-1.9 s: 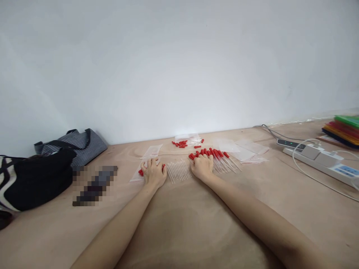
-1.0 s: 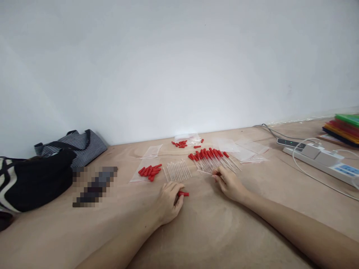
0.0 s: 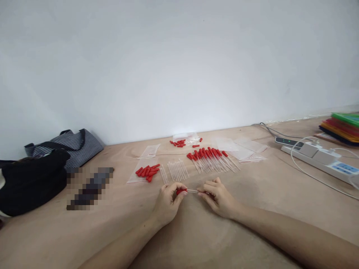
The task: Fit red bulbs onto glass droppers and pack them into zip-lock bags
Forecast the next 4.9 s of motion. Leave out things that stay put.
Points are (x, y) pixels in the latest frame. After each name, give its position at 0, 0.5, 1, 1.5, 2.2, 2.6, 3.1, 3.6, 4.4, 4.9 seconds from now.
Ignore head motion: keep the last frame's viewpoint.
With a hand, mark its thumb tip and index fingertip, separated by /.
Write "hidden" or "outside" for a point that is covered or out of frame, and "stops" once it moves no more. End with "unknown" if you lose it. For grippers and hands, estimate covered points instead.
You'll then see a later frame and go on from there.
red rubber bulb: (182, 191) (182, 194) (182, 193) (187, 161) (184, 160) stops
glass dropper tube: (194, 191) (194, 193) (193, 193) (195, 169) hidden hidden (191, 170) stops
red rubber bulb: hidden hidden hidden hidden (148, 176) (170, 180) (185, 193) (185, 189) (183, 198) (182, 193)
glass dropper tube: hidden hidden hidden hidden hidden hidden (207, 177) (198, 190) (195, 196) (192, 193)
left hand: (185, 191)/(186, 192) (187, 194)/(187, 195) (187, 193)/(188, 194) (158, 174)/(160, 171) (151, 175)/(152, 175) (168, 182)/(170, 182) (186, 194)/(186, 195) (187, 191)/(190, 193) (188, 197)/(191, 201) (187, 194)/(189, 195)
right hand: (200, 193)/(199, 197) (200, 192)/(198, 196) (196, 190)/(198, 198) (196, 172)/(194, 169) (185, 165)/(188, 168) (185, 162)/(188, 165) (212, 182)/(206, 181) (202, 192)/(198, 193) (199, 194)/(198, 199) (195, 192)/(193, 195)

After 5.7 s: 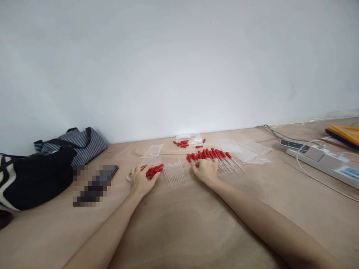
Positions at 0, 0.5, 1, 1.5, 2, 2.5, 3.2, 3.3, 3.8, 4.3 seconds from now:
red rubber bulb: hidden hidden (167, 172) (177, 192) (185, 188) (183, 194) (183, 197) (182, 198) (182, 188) (185, 160)
glass dropper tube: hidden hidden (181, 163) (209, 178) (199, 188) (195, 192) (195, 195) (194, 195) (196, 190) hidden
left hand: (157, 173)/(154, 169) (156, 170)/(157, 168) (168, 173)/(171, 174) (185, 187)/(190, 187) (190, 190)/(190, 183) (192, 194)/(191, 193) (191, 198)/(193, 196) (191, 197)/(193, 197) (183, 188)/(185, 187) (151, 173)/(152, 171)
right hand: (196, 164)/(197, 168) (188, 164)/(189, 167) (181, 163)/(185, 166) (214, 181)/(208, 180) (203, 191)/(197, 190) (207, 192)/(197, 194) (199, 193)/(201, 201) (198, 193)/(200, 201) (199, 192)/(201, 194) (187, 165)/(190, 169)

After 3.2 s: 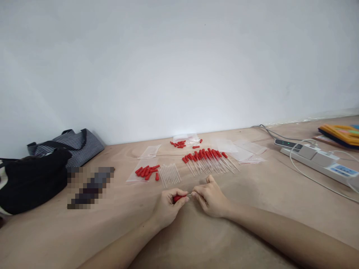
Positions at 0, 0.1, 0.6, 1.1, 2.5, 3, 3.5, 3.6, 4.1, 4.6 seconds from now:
red rubber bulb: (179, 198) (178, 199) (178, 189) (181, 160) hidden hidden hidden hidden hidden hidden
red rubber bulb: hidden hidden hidden hidden (180, 189) (179, 191) (183, 196) (183, 197) (182, 197) (180, 172)
glass dropper tube: hidden hidden hidden hidden (197, 184) (192, 191) (193, 195) (193, 196) (191, 196) (190, 179)
left hand: (187, 198)/(189, 197) (187, 197)/(189, 197) (179, 189)/(181, 188) (147, 174)/(149, 172) (182, 191)/(185, 192) (183, 190)/(186, 191) (187, 197)/(188, 201) (187, 197)/(188, 201) (187, 197)/(186, 201) (170, 179)/(167, 168)
right hand: (195, 193)/(197, 201) (194, 194)/(196, 202) (195, 192)/(197, 194) (184, 165)/(186, 170) (203, 189)/(196, 187) (197, 194)/(191, 192) (202, 193)/(196, 196) (199, 194)/(196, 197) (195, 193)/(197, 202) (195, 183)/(196, 187)

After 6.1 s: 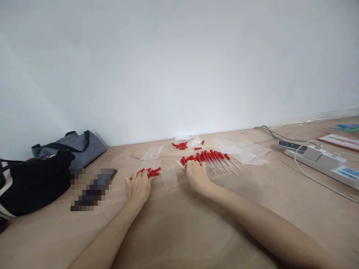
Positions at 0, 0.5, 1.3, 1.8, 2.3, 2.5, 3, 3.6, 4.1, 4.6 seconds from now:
red rubber bulb: hidden (186, 192) (184, 195) (185, 200) (180, 194) (183, 181) (187, 161) hidden hidden hidden
glass dropper tube: (181, 166) (202, 188) (197, 195) (195, 198) (193, 193) (194, 187) hidden hidden hidden hidden
red rubber bulb: hidden hidden hidden hidden hidden hidden hidden hidden (163, 174) (186, 190)
glass dropper tube: hidden hidden hidden hidden hidden hidden hidden hidden (186, 171) (198, 190)
left hand: (151, 177)/(148, 176) (189, 194)/(191, 195) (189, 196)/(190, 198) (190, 199)/(190, 204) (187, 194)/(186, 196) (178, 184)/(178, 177) (152, 174)/(151, 171) (155, 174)/(156, 174) (162, 176)/(164, 174) (188, 192)/(192, 193)
right hand: (186, 168)/(187, 169) (209, 190)/(202, 190) (205, 194)/(196, 197) (201, 196)/(200, 201) (199, 194)/(197, 195) (200, 189)/(202, 192) (193, 166)/(195, 170) (174, 172)/(177, 173) (188, 173)/(187, 174) (202, 194)/(199, 195)

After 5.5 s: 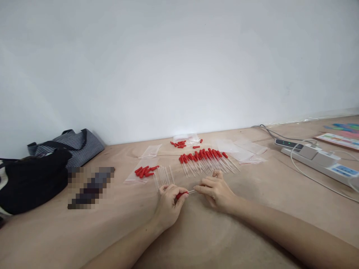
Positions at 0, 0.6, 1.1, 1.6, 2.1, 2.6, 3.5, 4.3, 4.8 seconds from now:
red rubber bulb: (181, 195) (182, 198) (181, 194) (185, 160) (186, 160) hidden hidden hidden hidden
glass dropper tube: (192, 192) (192, 195) (191, 193) (193, 169) (191, 168) hidden hidden hidden hidden
red rubber bulb: hidden hidden hidden hidden hidden hidden (182, 189) (180, 195) (180, 197)
glass dropper tube: hidden hidden hidden hidden hidden hidden (195, 187) (191, 192) (191, 195)
left hand: (187, 194)/(189, 197) (188, 197)/(188, 202) (187, 195)/(186, 198) (155, 172)/(154, 167) (148, 172)/(150, 169) (148, 174)/(150, 173) (184, 190)/(187, 189) (185, 195)/(187, 198) (186, 197)/(186, 201)
right hand: (205, 190)/(195, 192) (197, 193)/(199, 200) (194, 191)/(195, 197) (196, 171)/(195, 173) (193, 165)/(194, 166) (172, 172)/(174, 173) (200, 190)/(193, 188) (202, 193)/(193, 194) (196, 193)/(195, 201)

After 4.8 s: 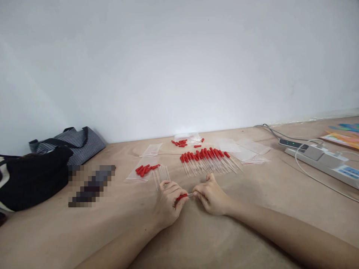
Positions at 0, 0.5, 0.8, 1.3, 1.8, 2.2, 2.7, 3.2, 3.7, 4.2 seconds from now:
red rubber bulb: (181, 197) (179, 191) (185, 166) (185, 159) hidden hidden hidden hidden hidden hidden
glass dropper tube: (192, 194) (192, 191) (194, 174) hidden hidden hidden hidden hidden hidden hidden
red rubber bulb: hidden hidden hidden hidden hidden hidden (183, 186) (183, 188) (182, 192) (183, 195)
glass dropper tube: hidden hidden hidden hidden hidden (168, 167) (203, 178) (195, 186) (194, 189) (193, 192)
left hand: (187, 196)/(187, 201) (184, 191)/(185, 194) (166, 175)/(165, 166) (149, 170)/(151, 166) (150, 170)/(153, 167) (152, 169)/(156, 165) (184, 189)/(187, 189) (186, 190)/(189, 190) (187, 191)/(189, 195) (190, 194)/(190, 199)
right hand: (197, 193)/(196, 201) (197, 191)/(198, 193) (196, 177)/(200, 184) (189, 164)/(192, 169) (166, 173)/(171, 174) (170, 170)/(173, 173) (208, 184)/(201, 181) (201, 190)/(193, 187) (205, 189)/(193, 190) (198, 191)/(197, 196)

